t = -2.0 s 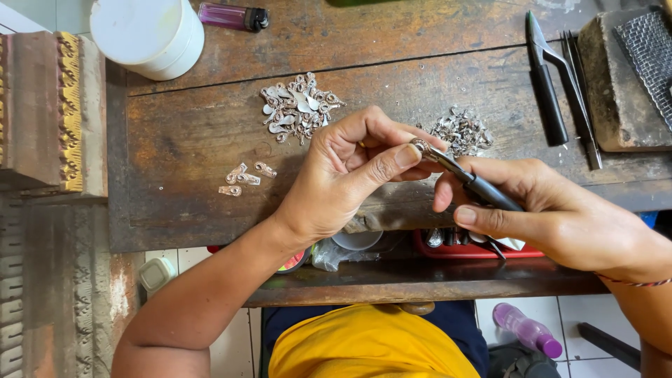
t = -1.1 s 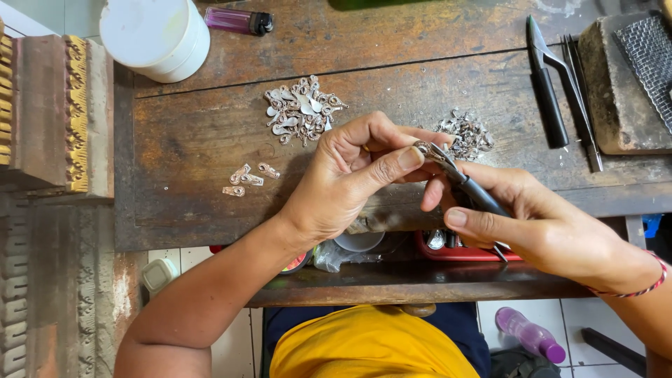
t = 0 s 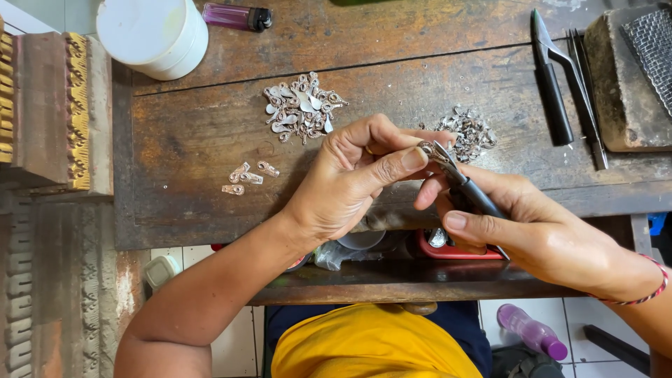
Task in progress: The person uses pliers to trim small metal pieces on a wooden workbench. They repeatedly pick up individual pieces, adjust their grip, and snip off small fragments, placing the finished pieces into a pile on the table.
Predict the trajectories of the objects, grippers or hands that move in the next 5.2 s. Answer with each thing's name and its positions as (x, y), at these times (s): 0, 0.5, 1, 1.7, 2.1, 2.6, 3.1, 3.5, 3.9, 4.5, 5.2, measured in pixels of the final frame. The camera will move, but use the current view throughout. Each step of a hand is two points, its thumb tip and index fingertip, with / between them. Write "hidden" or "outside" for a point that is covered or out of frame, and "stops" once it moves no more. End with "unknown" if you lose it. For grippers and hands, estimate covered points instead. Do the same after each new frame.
black-handled cutting pliers: (468, 189) (466, 193) (469, 192) (479, 188) (478, 177) (477, 179) (477, 176) (475, 176) (469, 175) (470, 174) (475, 175)
left hand: (416, 160)/(411, 159) (420, 162)/(411, 161) (420, 161)/(413, 160) (423, 163)/(424, 154) (419, 159)/(427, 143) (420, 158)/(428, 141) (419, 157)/(424, 143) (422, 158)/(425, 144) (421, 156)/(435, 132) (421, 154)/(428, 134) (424, 155)/(428, 129)
right hand: (445, 220)/(422, 214) (441, 224)/(423, 216) (444, 221)/(438, 224) (455, 206)/(443, 198) (459, 173)/(455, 148) (469, 176)/(454, 144) (488, 181)/(453, 143) (471, 174)/(451, 140) (474, 170)/(449, 133) (474, 171)/(450, 134) (481, 177)/(453, 140)

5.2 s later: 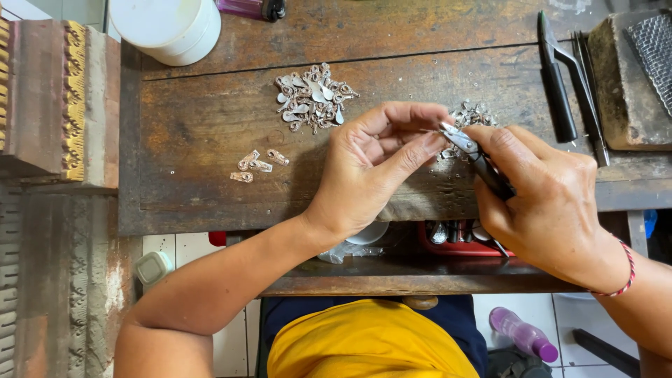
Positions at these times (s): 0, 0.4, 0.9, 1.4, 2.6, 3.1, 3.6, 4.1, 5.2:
small silver ornament piece: (444, 128) (443, 127) (438, 126) (441, 128) (438, 128) (436, 127) (433, 129) (430, 121) (435, 119)
left hand: (440, 145)/(444, 120) (435, 141)/(444, 124) (432, 138)/(442, 120) (434, 141)/(442, 122) (432, 142)/(437, 120) (432, 144)/(435, 122) (431, 141)/(435, 118) (427, 138)/(439, 114) (437, 141)/(441, 103)
right hand: (491, 170)/(465, 133) (484, 163)/(468, 129) (486, 167)/(463, 133) (477, 161)/(457, 131) (480, 169)/(459, 135) (472, 164)/(457, 132) (473, 166)/(457, 137) (478, 162)/(460, 133) (462, 181)/(444, 164)

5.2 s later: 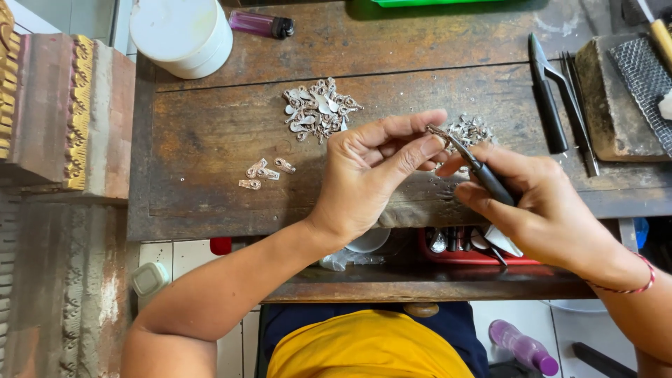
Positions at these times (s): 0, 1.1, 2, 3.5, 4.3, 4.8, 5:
black-handled cutting pliers: (484, 176) (487, 183) (487, 184) (486, 193) stops
small silver ornament piece: (434, 130) (442, 136) (445, 137) (450, 152) stops
left hand: (435, 150)/(439, 116) (441, 159)/(439, 123) (445, 162)/(442, 119) (447, 168)/(445, 137) (453, 175)/(444, 143) (447, 173)/(441, 145) (448, 175)/(440, 146)
right hand: (459, 189)/(441, 173) (459, 205)/(445, 201) (462, 207)/(450, 208) (466, 214)/(453, 222) (464, 213)/(439, 211) (464, 213)/(429, 204) (459, 212)/(428, 203)

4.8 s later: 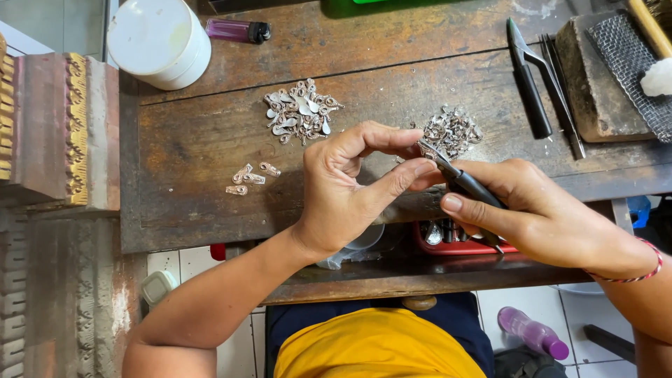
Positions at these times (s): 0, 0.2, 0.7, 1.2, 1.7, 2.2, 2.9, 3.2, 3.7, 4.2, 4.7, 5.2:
black-handled cutting pliers: (466, 185) (464, 186) (466, 183) (462, 186) (463, 181) (497, 148) (477, 149) (454, 204) (450, 203) (450, 207) (448, 207) (448, 196)
small silver ornament piece: (424, 148) (422, 149) (422, 146) (421, 146) (423, 144) (421, 96) (407, 121) (417, 144) (420, 151) (424, 158) (426, 164) (414, 150)
left hand: (424, 166)/(416, 138) (425, 168)/(415, 140) (425, 166)/(416, 141) (428, 168)/(415, 143) (429, 170)/(420, 141) (426, 120)/(414, 82) (412, 147)/(407, 99) (417, 165)/(417, 120) (416, 169)/(425, 129) (423, 181)/(429, 140) (427, 186)/(433, 147) (412, 166)/(420, 128)
right hand: (446, 205)/(413, 198) (442, 204)/(412, 197) (443, 202)/(415, 197) (440, 203)/(417, 202) (440, 201)/(426, 206) (468, 159)/(439, 140) (444, 173)/(439, 155) (432, 224)/(419, 208) (423, 218)/(412, 205) (427, 226)/(409, 207) (423, 225)/(411, 208) (420, 220)/(423, 210)

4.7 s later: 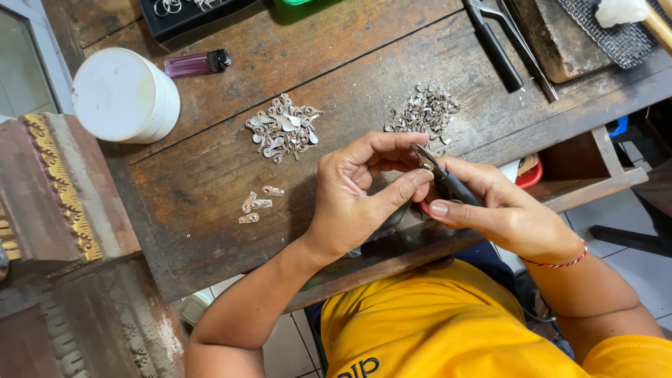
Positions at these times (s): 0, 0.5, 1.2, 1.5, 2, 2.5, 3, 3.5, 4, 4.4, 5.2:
black-handled cutting pliers: (449, 185) (446, 173) (453, 99) (470, 26) (478, 85) (454, 107) (453, 107) (453, 114) (455, 114) (455, 111) (454, 128)
small silver ornament piece: (421, 158) (406, 144) (312, 93) (384, 67) (392, 94) (407, 104) (408, 106) (410, 112) (406, 105) (393, 97) (394, 94)
left hand: (427, 177)/(424, 141) (408, 159)/(406, 122) (323, 106)/(304, 67) (393, 88)/(379, 47) (402, 114)/(391, 81) (412, 124)/(405, 99) (414, 124)/(410, 101) (414, 127)/(411, 104) (409, 120)/(408, 97) (398, 109)/(384, 80) (390, 106)/(389, 83)
right hand: (431, 208)/(416, 193) (427, 201)/(427, 191) (441, 125)/(428, 127) (433, 49)/(435, 38) (454, 70)/(448, 52) (443, 96)/(421, 67) (443, 100)/(420, 72) (442, 108)/(420, 84) (450, 105)/(423, 86) (457, 110)/(426, 88) (438, 157)/(419, 148)

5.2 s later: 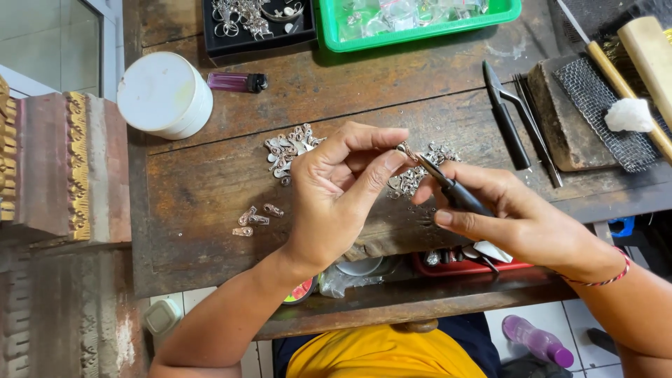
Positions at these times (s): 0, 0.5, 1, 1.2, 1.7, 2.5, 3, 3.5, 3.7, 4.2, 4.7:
small silver ornament piece: (404, 150) (409, 156) (408, 154) (412, 158) (411, 156) (412, 156) (413, 158) stops
left hand: (399, 159)/(402, 140) (403, 162)/(406, 143) (402, 161)/(404, 144) (410, 167)/(411, 149) (408, 166)/(408, 149) (408, 165)/(406, 150) (410, 169)/(407, 153) stops
right hand: (436, 218)/(420, 205) (434, 217)/(420, 206) (433, 219)/(421, 213) (435, 221)/(417, 210) (433, 220)/(421, 214) (428, 222)/(416, 218) stops

